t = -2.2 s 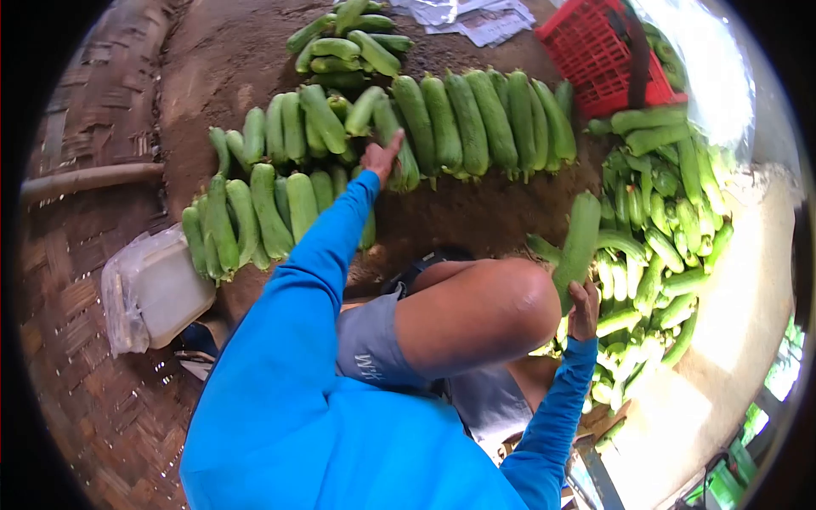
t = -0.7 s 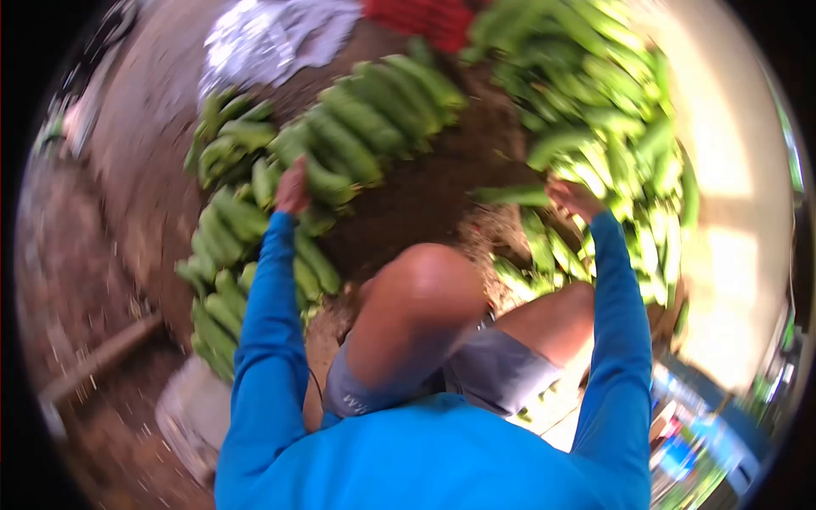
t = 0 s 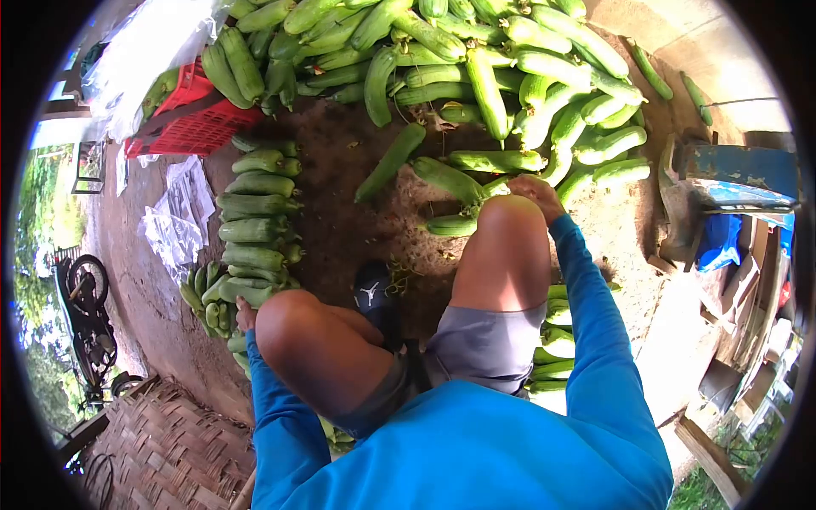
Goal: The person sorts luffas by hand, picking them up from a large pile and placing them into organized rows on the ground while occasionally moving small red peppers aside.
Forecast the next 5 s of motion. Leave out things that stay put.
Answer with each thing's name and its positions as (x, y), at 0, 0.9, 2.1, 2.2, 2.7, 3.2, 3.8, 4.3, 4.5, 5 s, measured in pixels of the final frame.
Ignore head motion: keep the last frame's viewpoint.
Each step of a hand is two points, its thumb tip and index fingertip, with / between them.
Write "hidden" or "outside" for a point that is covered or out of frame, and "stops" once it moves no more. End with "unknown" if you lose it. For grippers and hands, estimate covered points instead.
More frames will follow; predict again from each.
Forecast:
long green luffa: (249, 293) (259, 306) stops
thick green luffa: (449, 181) (459, 193) (265, 203) (256, 197) (266, 186) stops
long dark green luffa: (390, 162) (390, 162) (390, 162) (390, 162) (390, 162) (398, 194) (480, 152) (322, 140) (285, 177) (275, 180)
curved green luffa: (379, 84) (379, 84) (379, 84) (379, 84) (379, 84) (383, 78) (327, 153) (291, 286) (274, 321) (255, 387)
left hand: (250, 290)/(251, 298) (406, 182)/(399, 179) (206, 208)/(217, 207) (206, 192)/(217, 194) (244, 159)/(242, 158) (380, 89)/(361, 76) (329, 161)/(323, 157) (295, 307)/(280, 293) (282, 331)/(274, 328) (260, 389)/(260, 387)
right hand: (512, 187)/(509, 180) (466, 204)/(474, 176) (428, 159)/(427, 146) (461, 156)/(463, 142) (441, 159)/(433, 141) (420, 197)/(415, 175) (480, 172)/(471, 164) (287, 189)/(289, 173) (251, 219)/(262, 193) (251, 234)/(251, 206)

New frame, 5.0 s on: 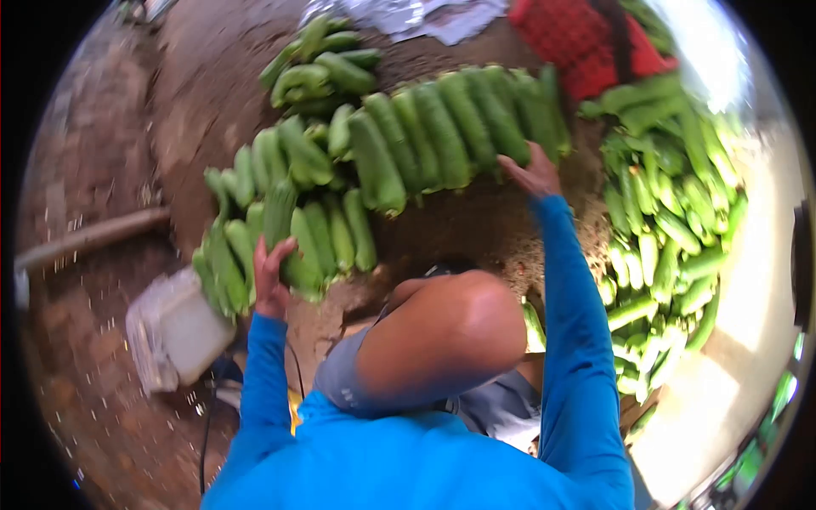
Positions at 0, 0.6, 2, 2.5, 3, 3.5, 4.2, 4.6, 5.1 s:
curved green luffa: (279, 219) (248, 253) hidden hidden hidden hidden hidden hidden hidden
long green luffa: hidden hidden (556, 297) (499, 145) (486, 149) (476, 133) hidden hidden hidden
light green luffa: (578, 331) (578, 331) (578, 331) (578, 331) (572, 320) (569, 311) (657, 338) (535, 464) (497, 431)
left hand: (292, 238)/(284, 227) (255, 257)/(245, 258) (549, 320)/(547, 309) (498, 134)/(484, 137) (489, 120)/(459, 142) (479, 123)/(449, 130) (666, 363)/(674, 348) (545, 481)/(546, 473) (559, 443)/(555, 439)
right hand: (503, 155)/(524, 139) (512, 189)/(511, 197) (545, 302)/(552, 295) (555, 227)/(555, 226) (571, 329)/(587, 325) (572, 323)/(586, 311) (677, 367)/(663, 341) (549, 481)/(549, 470) (490, 440)/(468, 441)

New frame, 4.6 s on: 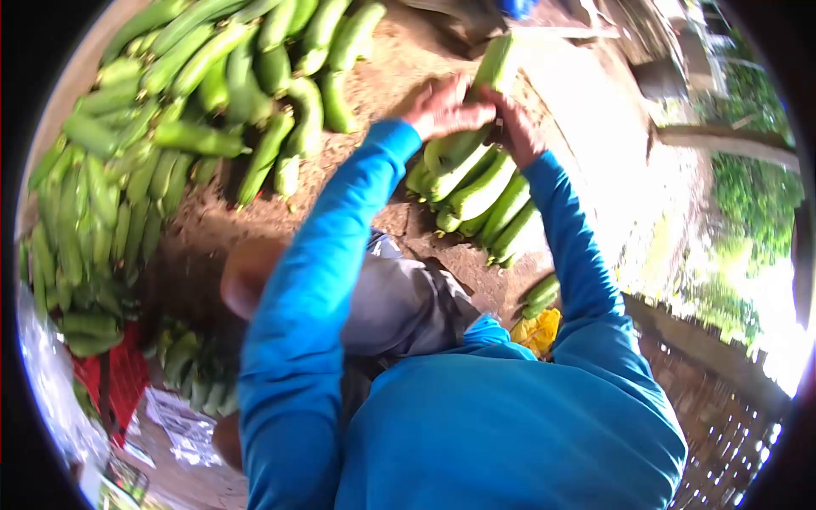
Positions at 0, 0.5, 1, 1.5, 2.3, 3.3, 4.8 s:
light green luffa: (474, 108) (458, 157) (458, 157) (458, 157) (458, 157) hidden hidden
pale green luffa: (323, 32) (323, 32) (323, 32) (323, 32) (321, 36) (481, 140) (478, 161)
thick green luffa: (356, 36) (356, 36) (356, 36) (361, 35) (374, 113) stops
left hand: (489, 111)/(478, 99) (414, 96)/(410, 107) (325, 76)/(316, 96) (302, 75)/(298, 65) (306, 41)/(313, 59) (308, 139)/(313, 147) (210, 167)/(213, 158)
right hand: (491, 92)/(473, 87) (477, 154)/(492, 175) (407, 84)/(427, 101) (353, 37)/(367, 40) (394, 77)/(395, 86) (492, 125)/(485, 130) (360, 128)/(387, 126)

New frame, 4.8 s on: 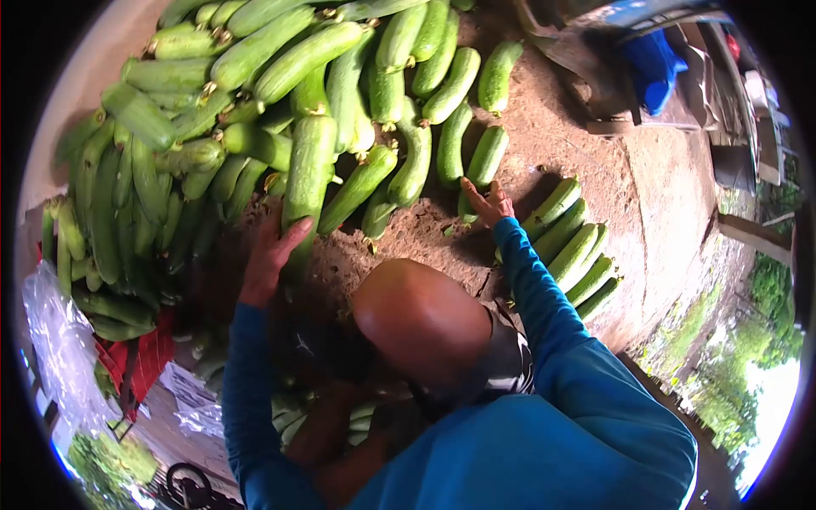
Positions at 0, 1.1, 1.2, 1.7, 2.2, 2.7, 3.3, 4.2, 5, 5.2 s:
thick green luffa: (483, 168) (224, 306) (229, 341) (223, 339) stops
long light green luffa: (307, 181) (269, 402) (261, 397) (243, 388) stops
straight green luffa: (261, 144) (261, 144) (261, 144) (261, 144) (261, 144) (273, 153) (214, 341) (371, 469) (378, 467) (378, 467)
green luffa: (358, 189) (358, 189) (358, 189) (358, 189) (358, 189) (358, 189) hidden hidden (304, 487) (337, 480)
left hand: (303, 219)/(303, 198) (259, 443)/(264, 429) (251, 440)/(257, 425) (242, 489)/(236, 481) (298, 509)/(284, 498) (253, 398)/(247, 391) (229, 368)/(220, 340) (371, 467)/(385, 470) (308, 495)/(298, 480) (336, 480)/(332, 467)
right hand: (466, 183)/(490, 184) (227, 411)/(219, 387) (234, 430)/(224, 409) (232, 411)/(224, 391) (346, 217)/(363, 198) (258, 182)/(278, 127) (216, 362)/(223, 342) (291, 85)/(260, 69) (275, 485)/(275, 470) (297, 475)/(309, 461)

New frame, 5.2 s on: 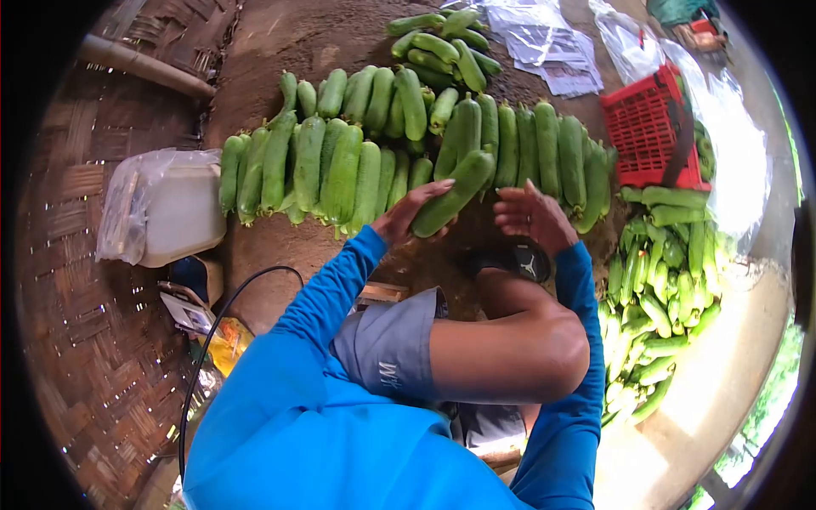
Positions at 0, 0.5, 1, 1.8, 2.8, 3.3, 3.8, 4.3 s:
green luffa: (454, 193) (383, 84) (396, 99) (530, 169) hidden hidden hidden hidden
slim green luffa: hidden hidden (558, 372) (589, 329) (362, 79) (374, 93) hidden hidden
left hand: (447, 181)/(460, 192) (394, 83)/(368, 91) (407, 91)/(388, 81) (562, 234)/(559, 230) (369, 68)/(370, 72) (361, 99)/(359, 88) (602, 293)/(601, 288) (552, 369)/(565, 364)
right hand: (526, 182)/(502, 193) (587, 311)/(581, 312) (550, 361)/(548, 363) (584, 342)/(592, 339) (571, 355)/(567, 354) (529, 379)/(528, 377) (532, 388)/(523, 384) (534, 380)/(520, 373)

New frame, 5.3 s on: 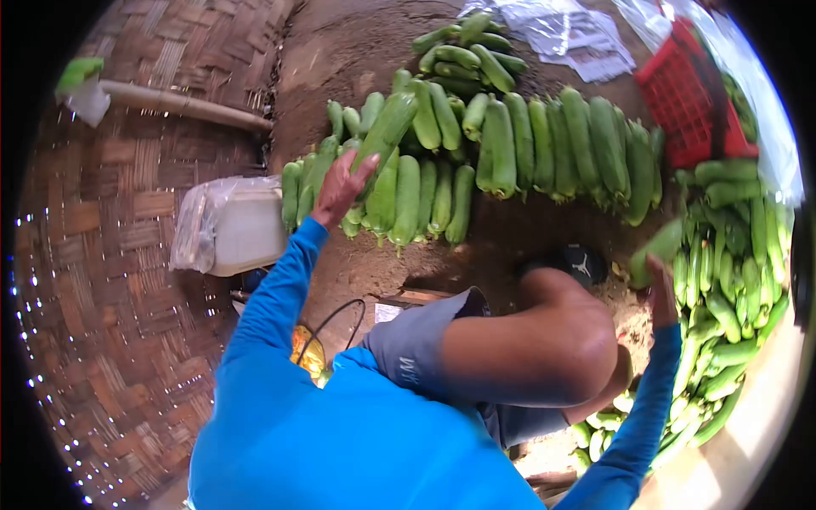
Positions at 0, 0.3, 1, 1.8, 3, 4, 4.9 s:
green luffa: (385, 136) (348, 166) (355, 178) stops
short light green luffa: (657, 251) (427, 134) (465, 150) hidden hidden hidden hidden
curved green luffa: hidden hidden hidden (661, 423) (676, 359) (319, 161) (316, 178)
pale curved luffa: hidden hidden hidden hidden (633, 450) (423, 159) (413, 151)
left hand: (378, 156)/(370, 154) (354, 182)/(344, 189) (466, 160)/(464, 128) (687, 309)/(679, 309) (679, 359)/(676, 354) (323, 164)/(332, 160) (397, 138)/(414, 133)
right hand: (635, 270)/(636, 251) (420, 174)/(456, 182) (503, 175)/(517, 188) (665, 406)/(656, 423) (640, 450)/(633, 440) (431, 174)/(456, 188) (456, 184)/(487, 197)

